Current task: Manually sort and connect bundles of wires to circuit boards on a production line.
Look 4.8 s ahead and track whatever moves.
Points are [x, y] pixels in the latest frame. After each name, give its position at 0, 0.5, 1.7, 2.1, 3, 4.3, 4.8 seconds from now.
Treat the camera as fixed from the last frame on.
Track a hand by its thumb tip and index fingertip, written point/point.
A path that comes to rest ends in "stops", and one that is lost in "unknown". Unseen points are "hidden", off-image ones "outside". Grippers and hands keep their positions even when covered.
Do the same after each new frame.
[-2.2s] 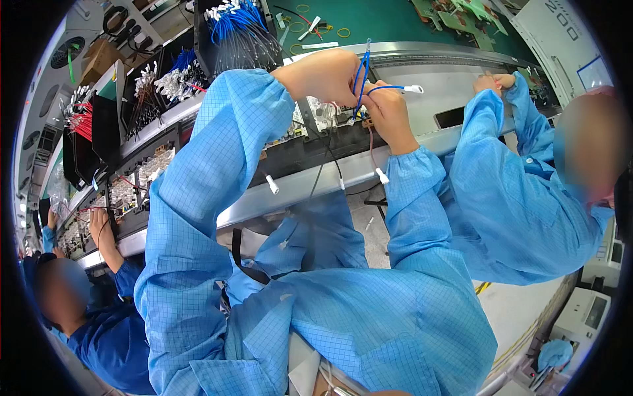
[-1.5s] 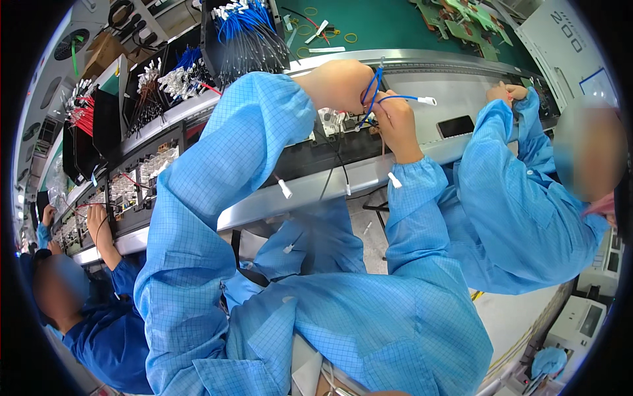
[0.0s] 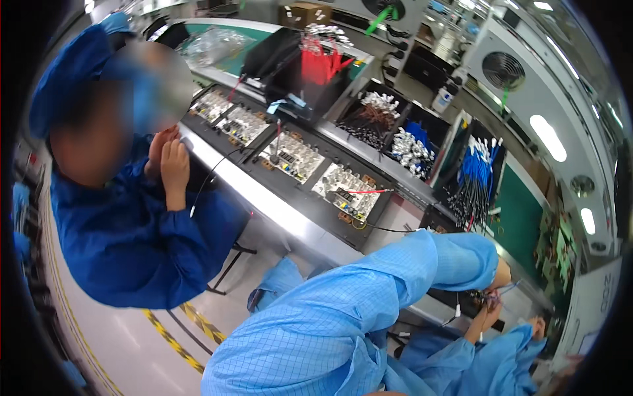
V-shaped blue wire: [504, 289] hidden hidden hidden hidden hidden [508, 275]
V-shaped blue wire: hidden hidden hidden hidden hidden [414, 206] [456, 208]
left hand: [487, 290]/[490, 284] [498, 283]/[500, 279] [236, 242]/[264, 249] [280, 269]/[282, 264] [387, 295]/[398, 281] [424, 226]/[425, 226] [450, 233]/[446, 231]
right hand: [490, 298]/[495, 292] [496, 317]/[505, 310] [424, 132]/[422, 124] [424, 130]/[416, 127] [466, 125]/[462, 114] [470, 164]/[472, 161] [524, 329]/[521, 324]

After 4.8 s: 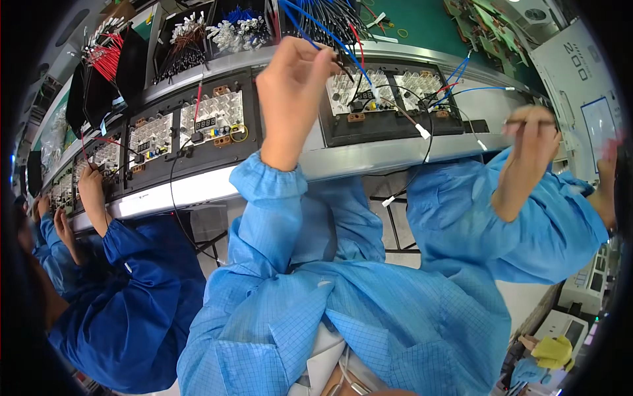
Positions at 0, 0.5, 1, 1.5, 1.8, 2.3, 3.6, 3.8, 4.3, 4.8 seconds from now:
V-shaped blue wire: [316, 26] [428, 62] [410, 78] [404, 79] [401, 78] [387, 72] [382, 85] stops
blue wire with black sleeve: [554, 124] [527, 143] [511, 138] [511, 153] [472, 124] [445, 95] [404, 101] [411, 105] [399, 113] [399, 113]
left hand: [327, 54]/[321, 57] [394, 73]/[387, 68] [386, 86]/[379, 80] [380, 89]/[374, 83] [374, 88]/[370, 82] [368, 89]/[372, 74] [357, 161]/[370, 146] [361, 165]/[361, 162] [372, 197]/[372, 196] [350, 209]/[347, 211]
right hand: [531, 116]/[522, 111] [504, 130]/[497, 126] [491, 130]/[487, 127] [511, 159]/[510, 154] [438, 111]/[436, 105] [416, 94]/[410, 92] [386, 100]/[382, 94] [390, 101]/[386, 92] [442, 183]/[436, 173] [376, 193]/[360, 174]

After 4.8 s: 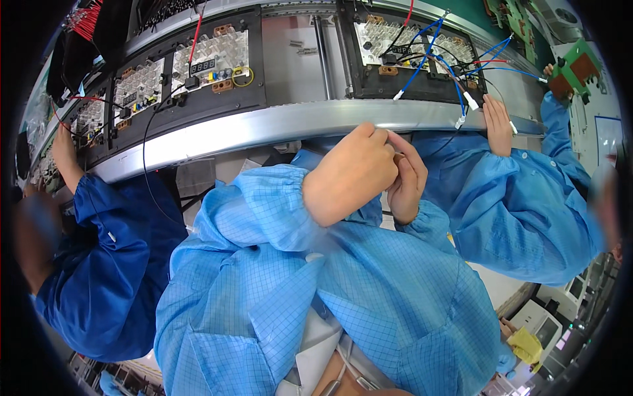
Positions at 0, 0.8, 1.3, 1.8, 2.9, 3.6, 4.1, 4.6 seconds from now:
left hand: [373, 174]/[369, 176] [347, 167]/[341, 158] [351, 145]/[334, 133] [332, 106]/[313, 97] [144, 200]/[157, 211] [126, 129]/[132, 144] [119, 134]/[128, 153] unknown
right hand: [403, 159]/[386, 135] [366, 145]/[343, 129] [360, 145]/[347, 125] [318, 156]/[308, 115] [253, 60]/[261, 53] [362, 47]/[356, 43] [312, 38]/[308, 42] [294, 54]/[290, 59]

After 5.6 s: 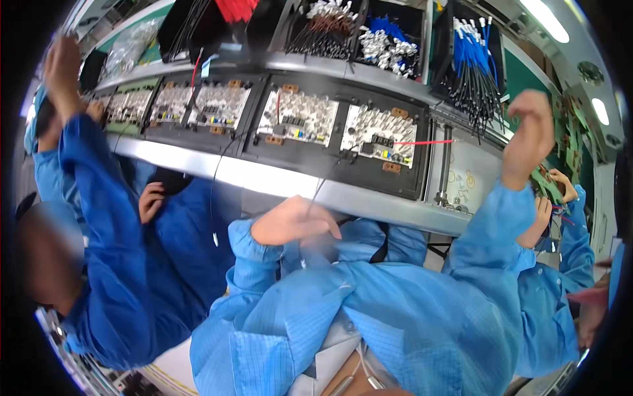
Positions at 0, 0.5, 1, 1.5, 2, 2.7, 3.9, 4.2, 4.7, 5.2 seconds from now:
brown wire with white connector: hidden hidden hidden hidden hidden [522, 48] [235, 135] [238, 133] [251, 128] [249, 130]
brown wire with white connector: hidden hidden hidden hidden hidden [552, 73] [512, 177] [504, 173] [471, 169] [424, 170]
left hand: [327, 223]/[333, 233] [305, 213]/[302, 207] [293, 221]/[293, 205] [283, 211]/[283, 190] [270, 221]/[268, 203] [293, 220]/[307, 185] [271, 129]/[273, 126] [271, 127]/[274, 125] [278, 123]/[282, 119] [276, 120]/[278, 117]
right hand: [527, 115]/[517, 108] [398, 26]/[389, 21] [328, 22]/[347, 26] [341, 7]/[347, 16] [332, 27]/[345, 32] outside [503, 177]/[489, 169] [492, 175]/[481, 166] [454, 167]/[448, 160] [395, 159]/[397, 151]

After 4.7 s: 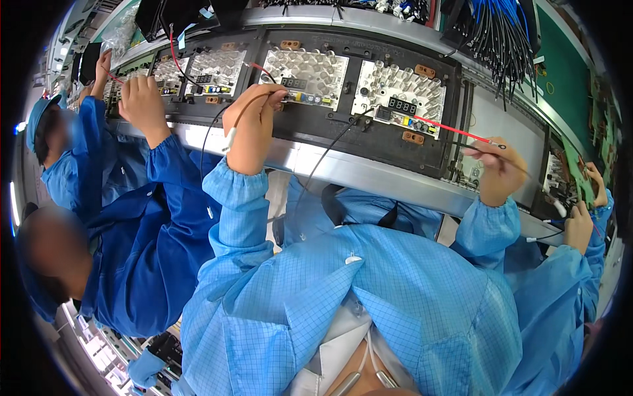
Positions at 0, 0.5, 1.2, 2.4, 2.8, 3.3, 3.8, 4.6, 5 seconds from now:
brown wire with white connector: [247, 104] [246, 107] [242, 89] [246, 99] stops
brown wire with white connector: [506, 160] [451, 156] [438, 153] [449, 139] stops
left hand: [275, 95]/[280, 90] [273, 92]/[276, 88] [274, 93]/[270, 86] [261, 125]/[258, 122] [257, 135]/[253, 134] [252, 133]/[249, 128] [246, 138]/[244, 129] [232, 141]/[234, 136] [231, 139]/[230, 133]
right hand: [486, 155]/[480, 141] [415, 136]/[418, 126] [409, 132]/[412, 126] unknown

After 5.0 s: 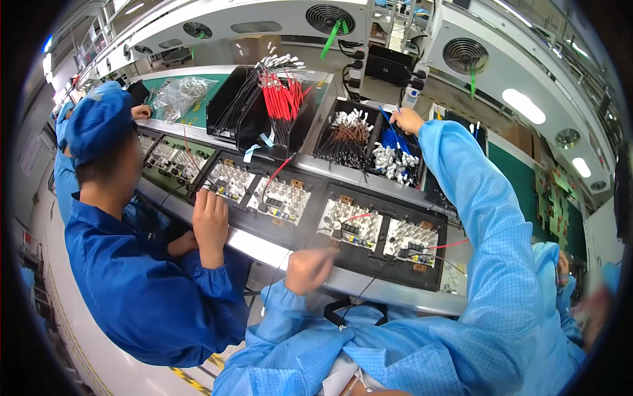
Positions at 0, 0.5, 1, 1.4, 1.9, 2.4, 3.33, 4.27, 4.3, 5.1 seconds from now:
V-shaped blue wire: hidden [398, 121] [404, 187] [396, 323] [382, 319] [380, 395] [389, 394] [331, 278] [334, 276] [376, 286]
V-shaped blue wire: hidden hidden hidden [436, 366] [449, 369] [487, 383] outside [479, 288] [476, 285] [497, 289]
left hand: [330, 255]/[334, 251] [326, 252]/[331, 248] [326, 283]/[328, 272] [373, 347]/[386, 329] [373, 347]/[380, 342] [405, 377]/[415, 381] [411, 375]/[417, 371] [308, 267]/[327, 257] [310, 266]/[329, 257] [374, 274]/[382, 268]

